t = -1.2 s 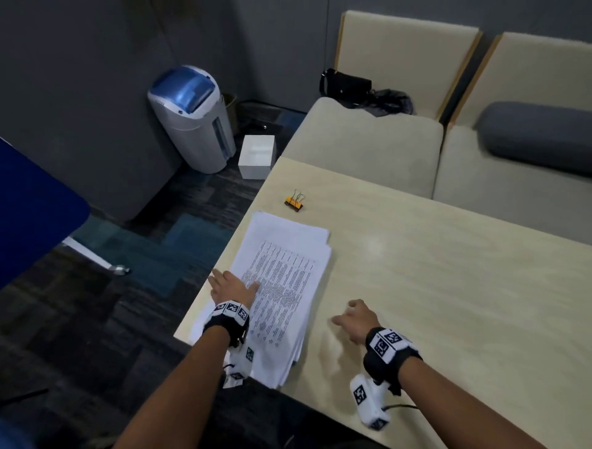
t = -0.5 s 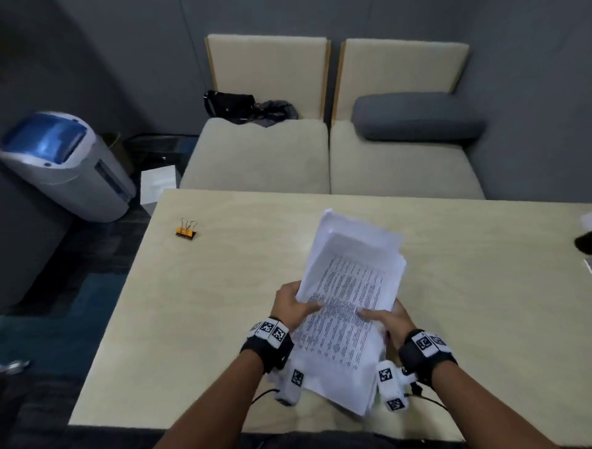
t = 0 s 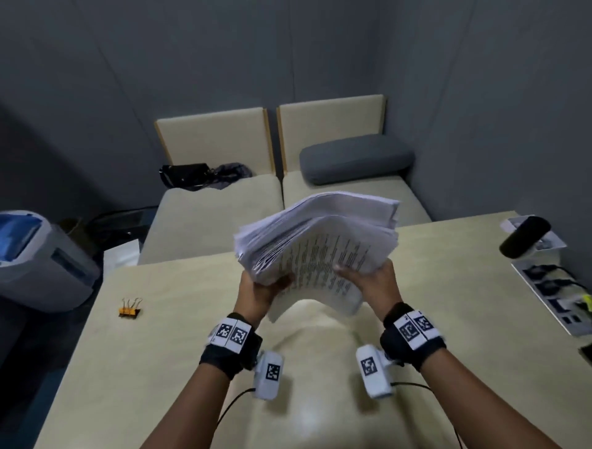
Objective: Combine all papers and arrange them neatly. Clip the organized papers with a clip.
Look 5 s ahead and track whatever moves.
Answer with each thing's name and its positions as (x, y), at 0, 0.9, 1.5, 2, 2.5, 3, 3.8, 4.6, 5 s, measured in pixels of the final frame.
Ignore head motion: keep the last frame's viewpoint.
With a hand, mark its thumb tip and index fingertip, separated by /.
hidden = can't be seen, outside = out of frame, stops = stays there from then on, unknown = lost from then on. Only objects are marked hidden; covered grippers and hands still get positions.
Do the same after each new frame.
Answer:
stack of printed white papers: (319, 252) (314, 282) (311, 280) (311, 282) (310, 277) (312, 281) (305, 285) (277, 374) (277, 374)
left hand: (292, 278)/(282, 258) (271, 245)/(274, 253) (256, 233)/(265, 249) (255, 255)/(255, 232) (280, 246)/(276, 239) (277, 253)/(269, 261) (272, 246)/(265, 240) (214, 297)/(213, 298) (129, 316)/(133, 311)
right hand: (334, 271)/(344, 255) (351, 238)/(343, 243) (349, 232)/(342, 247) (327, 262)/(339, 251) (327, 256)/(340, 244) (342, 242)/(335, 246) (319, 280)/(327, 271) (284, 298)/(286, 298) (286, 301)/(285, 300)

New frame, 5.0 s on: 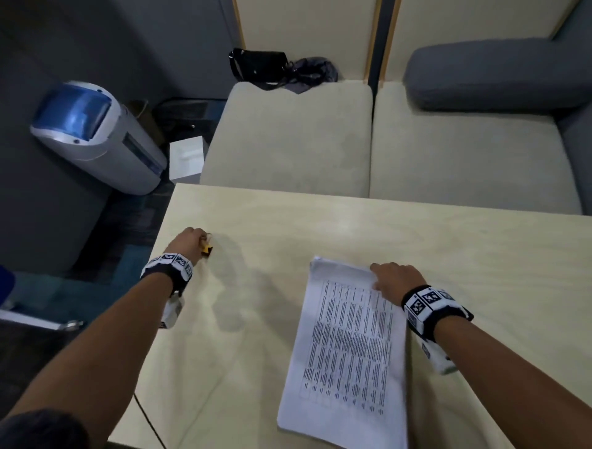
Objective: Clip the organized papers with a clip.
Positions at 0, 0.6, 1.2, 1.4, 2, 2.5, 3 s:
stack of printed white papers: (350, 350) (350, 350) (350, 350) (350, 350) (350, 350) (350, 365) (349, 368)
orange binder clip: (205, 247) (350, 234) (362, 251) (358, 255) (366, 265) (379, 277) (362, 289)
left hand: (199, 246)/(202, 240) (334, 229)/(333, 231) (350, 227)/(374, 240) (348, 233)/(360, 245) (358, 220)/(348, 246) (370, 227)/(360, 258) (384, 252)/(359, 265)
right hand: (376, 279)/(374, 276) (391, 286)/(383, 283) (388, 289)/(382, 284) (388, 288)/(384, 285) (387, 290)/(382, 289) (388, 291)/(387, 292) (380, 294)/(384, 292)

